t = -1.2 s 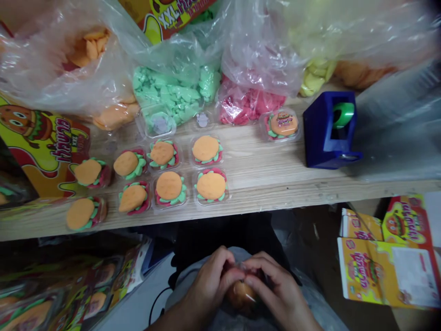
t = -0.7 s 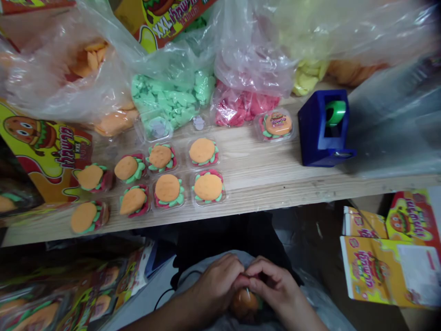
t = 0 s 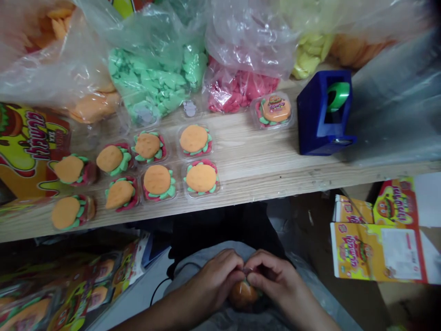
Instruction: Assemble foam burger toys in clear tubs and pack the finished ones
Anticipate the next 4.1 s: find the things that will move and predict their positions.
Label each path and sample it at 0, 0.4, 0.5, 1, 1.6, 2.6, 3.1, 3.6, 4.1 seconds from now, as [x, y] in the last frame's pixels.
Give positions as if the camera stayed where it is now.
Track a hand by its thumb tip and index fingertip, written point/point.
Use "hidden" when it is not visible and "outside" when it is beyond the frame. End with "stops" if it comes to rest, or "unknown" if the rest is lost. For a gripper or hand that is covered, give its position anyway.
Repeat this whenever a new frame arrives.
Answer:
foam burger in clear clamshell tub: [244, 291] [247, 279] [254, 267] [267, 262] [255, 270] [243, 238] [247, 245] [237, 279] [237, 283]
left hand: [242, 274]/[242, 283] [246, 260]/[246, 268] [244, 248]/[245, 255] [241, 247]/[261, 229] [241, 258]/[248, 256] [218, 220]/[224, 215] [218, 243]/[227, 227] [211, 285]/[227, 257] [210, 289]/[228, 274]
right hand: [247, 275]/[246, 278] [258, 265]/[252, 261] [268, 272]/[255, 245] [285, 300]/[262, 229] [263, 241]/[247, 249] [259, 265]/[261, 217] [258, 267]/[268, 229] [260, 291]/[248, 269] [256, 302]/[245, 282]

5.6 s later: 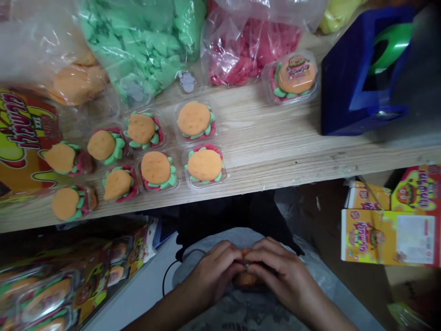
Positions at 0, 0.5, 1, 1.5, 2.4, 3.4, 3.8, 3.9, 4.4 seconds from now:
foam burger in clear clamshell tub: [248, 271] [253, 270] [256, 284] [264, 248] [268, 119] stops
foam burger in clear clamshell tub: [205, 165] [205, 165] [205, 165] [205, 165] [204, 166] [229, 185] stops
foam burger in clear clamshell tub: [194, 120] [194, 120] [194, 120] [194, 120] [199, 127] [178, 89] [186, 95] stops
left hand: [242, 266]/[247, 270] [246, 266]/[247, 268] [258, 279]/[258, 289] [246, 214]/[247, 225] [178, 70]/[177, 49] outside [140, 6]/outside [146, 22]/[138, 0] [196, 132]/[198, 93]
right hand: [249, 268]/[240, 268] [257, 265]/[251, 265] [259, 277]/[260, 286] [297, 236]/[289, 229] [226, 165]/[220, 164] [259, 183]/[249, 179] [282, 182]/[272, 174] [272, 189]/[262, 187] [257, 190]/[260, 193]

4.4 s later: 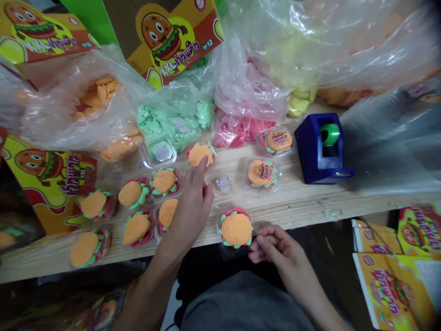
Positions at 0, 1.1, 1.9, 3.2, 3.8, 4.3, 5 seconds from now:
foam burger in clear clamshell tub: [236, 230] [233, 247] [243, 246] [230, 281] [239, 329] [236, 327] outside
left hand: [208, 186]/[211, 161] [202, 256]/[194, 228] [208, 263]/[202, 235] [199, 265]/[203, 264] [221, 315]/[230, 316] [216, 301]/[226, 309] [258, 325]/[252, 326]
right hand: [258, 236]/[261, 238] [261, 256]/[256, 241] [272, 264]/[263, 247] [258, 299]/[251, 275] outside/[253, 319] [256, 321]/[245, 313] outside/[248, 324]

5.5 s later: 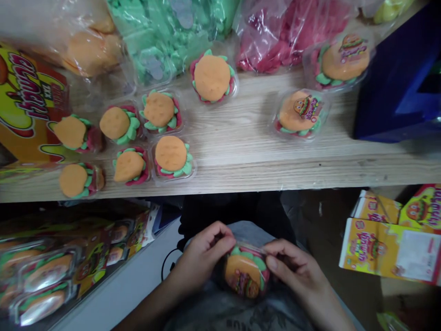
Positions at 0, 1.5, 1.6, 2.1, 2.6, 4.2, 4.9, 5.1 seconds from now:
foam burger in clear clamshell tub: [246, 271] [241, 281] [243, 282] [242, 265] [251, 268] [240, 153] [281, 145] [274, 152]
left hand: [235, 238]/[232, 245] [228, 255]/[226, 265] [230, 251]/[229, 265] [238, 244]/[241, 254] [236, 239]/[235, 252] [243, 136]/[233, 130] [266, 109]/[257, 107] [264, 110]/[264, 117]
right hand: [266, 257]/[261, 258] [259, 269]/[250, 267] [260, 268]/[253, 268] [260, 256]/[253, 251] [273, 258]/[268, 258] unknown

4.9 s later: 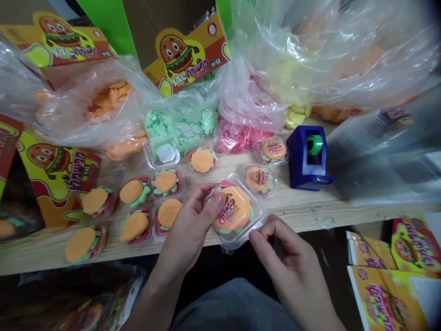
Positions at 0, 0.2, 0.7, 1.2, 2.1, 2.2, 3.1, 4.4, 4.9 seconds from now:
foam burger in clear clamshell tub: [234, 211] [232, 214] [234, 215] [236, 214] [229, 210] [228, 210] [213, 201] [217, 196] [217, 196]
left hand: [222, 196]/[222, 189] [222, 196]/[227, 193] [226, 198]/[227, 195] [219, 196]/[227, 191] [211, 192]/[227, 187] [210, 193]/[224, 186] [206, 190]/[205, 185] [307, 281]/[315, 271] [260, 232]/[273, 217]
right hand: [254, 235]/[262, 255] [250, 242]/[252, 256] [253, 235]/[259, 239] [257, 247]/[254, 254] [251, 246]/[250, 239] [252, 241]/[249, 245] [334, 248]/[329, 238] [323, 166]/[315, 169] [311, 192]/[309, 197]

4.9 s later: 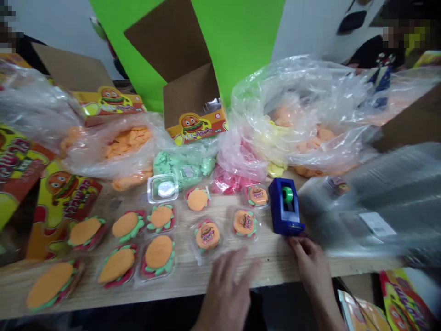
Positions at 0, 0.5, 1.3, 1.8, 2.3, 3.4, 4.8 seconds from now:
foam burger in clear clamshell tub: [207, 236] [213, 237] [204, 261] [226, 251] hidden [249, 224] hidden
left hand: [244, 278]/[256, 261] [217, 249]/[210, 234] [188, 232]/[190, 229] [226, 231]/[222, 234] [230, 221]/[221, 211] [246, 197]/[246, 198] unknown
right hand: [290, 238]/[290, 243] [261, 250]/[257, 256] [218, 298]/[219, 317] unknown

